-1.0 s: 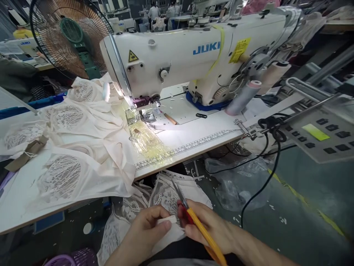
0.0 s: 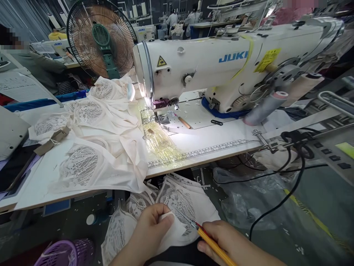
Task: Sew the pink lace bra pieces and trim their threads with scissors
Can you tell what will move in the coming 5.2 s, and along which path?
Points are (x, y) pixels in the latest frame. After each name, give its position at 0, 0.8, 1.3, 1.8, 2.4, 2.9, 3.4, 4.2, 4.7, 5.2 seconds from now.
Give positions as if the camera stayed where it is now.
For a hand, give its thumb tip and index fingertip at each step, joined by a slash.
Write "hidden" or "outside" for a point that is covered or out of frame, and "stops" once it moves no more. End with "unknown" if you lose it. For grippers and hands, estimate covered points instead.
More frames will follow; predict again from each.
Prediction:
orange and red scissors: (202, 233) (218, 209) hidden hidden (136, 165) (162, 182) (194, 205) (171, 207) (188, 216) (200, 202)
pale pink lace bra piece: (173, 232) (166, 224) (160, 227) (154, 231) hidden hidden hidden hidden hidden hidden
pale pink lace bra piece: (100, 166) (100, 166) (100, 166) (100, 166) (102, 176) (125, 199) (158, 235) (150, 251) (167, 233) (171, 230)
left hand: (178, 213)/(169, 224) (148, 232)/(148, 204) unknown
right hand: (198, 243)/(215, 245) (186, 221)/(186, 209) unknown

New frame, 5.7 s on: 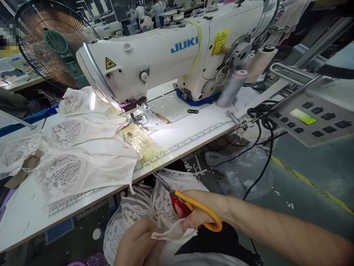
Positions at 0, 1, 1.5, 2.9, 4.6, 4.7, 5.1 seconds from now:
orange and red scissors: (183, 199) (194, 217) (196, 216) (181, 231) hidden (192, 227) (189, 227)
pale pink lace bra piece: (171, 241) (167, 235) (163, 236) (166, 241) (159, 237) stops
left hand: (160, 237)/(168, 239) (154, 222)/(152, 234) (151, 222)/(148, 232) (165, 227)/(171, 234) (158, 215)/(159, 223) stops
right hand: (182, 231)/(184, 219) (180, 221)/(185, 221) (180, 219)/(185, 221) (169, 232)/(178, 231) unknown

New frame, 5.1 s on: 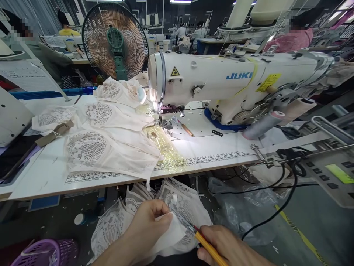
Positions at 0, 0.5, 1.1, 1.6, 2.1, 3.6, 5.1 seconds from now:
orange and red scissors: (199, 240) (200, 238) (218, 206) (227, 199) (233, 195) (203, 223) (203, 222)
pale pink lace bra piece: (171, 236) (170, 237) (162, 216) (158, 224) (155, 232) hidden hidden
pale pink lace bra piece: (108, 151) (108, 151) (108, 151) (108, 151) (108, 151) (161, 249) (176, 238)
left hand: (173, 215)/(169, 222) (172, 218)/(170, 224) (134, 229)/(140, 202) unknown

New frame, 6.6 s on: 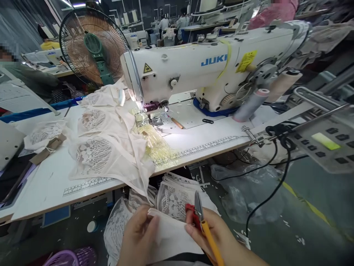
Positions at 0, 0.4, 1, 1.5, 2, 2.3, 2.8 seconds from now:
orange and red scissors: (204, 225) (201, 229) (204, 242) (204, 242) (202, 240) (203, 238) (195, 240)
pale pink lace bra piece: (173, 236) (188, 248) (176, 242) (175, 243) (176, 241) stops
left hand: (153, 217)/(154, 220) (183, 234)/(187, 229) (176, 224)/(170, 229) (175, 224)/(170, 230) (175, 222)/(169, 231) (176, 221)/(170, 230) (176, 224)/(173, 231)
right hand: (186, 225)/(192, 231) (182, 231)/(195, 235) outside/(212, 258) outside/(214, 263) outside/(212, 255) (197, 256)/(215, 250) (184, 244)/(200, 238)

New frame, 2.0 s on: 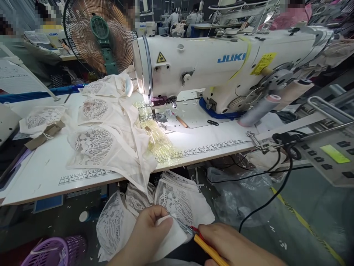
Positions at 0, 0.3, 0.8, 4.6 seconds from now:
pale pink lace bra piece: (108, 151) (108, 151) (108, 151) (151, 238)
left hand: (173, 220)/(167, 228) (174, 219)/(168, 227) (174, 222)/(170, 228) (156, 218)/(143, 230)
right hand: outside/(207, 255) (193, 255)/(211, 250) (182, 242)/(198, 238) unknown

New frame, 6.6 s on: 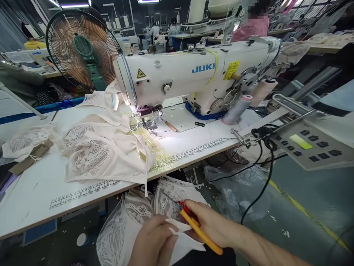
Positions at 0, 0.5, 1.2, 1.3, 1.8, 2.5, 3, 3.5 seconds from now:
orange and red scissors: (191, 219) (207, 221) (204, 219) (203, 216) (198, 233) (195, 223) (199, 245) (199, 241)
pale pink lace bra piece: (180, 242) (176, 238) (171, 237) (172, 236) (184, 247) (173, 245) (169, 245) (170, 244)
left hand: (172, 236)/(179, 234) (159, 218)/(149, 200) (158, 216)/(151, 203) (157, 217)/(150, 203) (179, 241)/(184, 232) (176, 231)/(173, 239) (170, 225)/(166, 235) (171, 223)/(165, 233)
right hand: (186, 236)/(189, 221) (190, 229)/(196, 232) (186, 220)/(189, 225) (185, 218)/(189, 223) (180, 236)/(192, 236) (187, 240)/(192, 240) outside/(201, 256) (200, 257)/(215, 250)

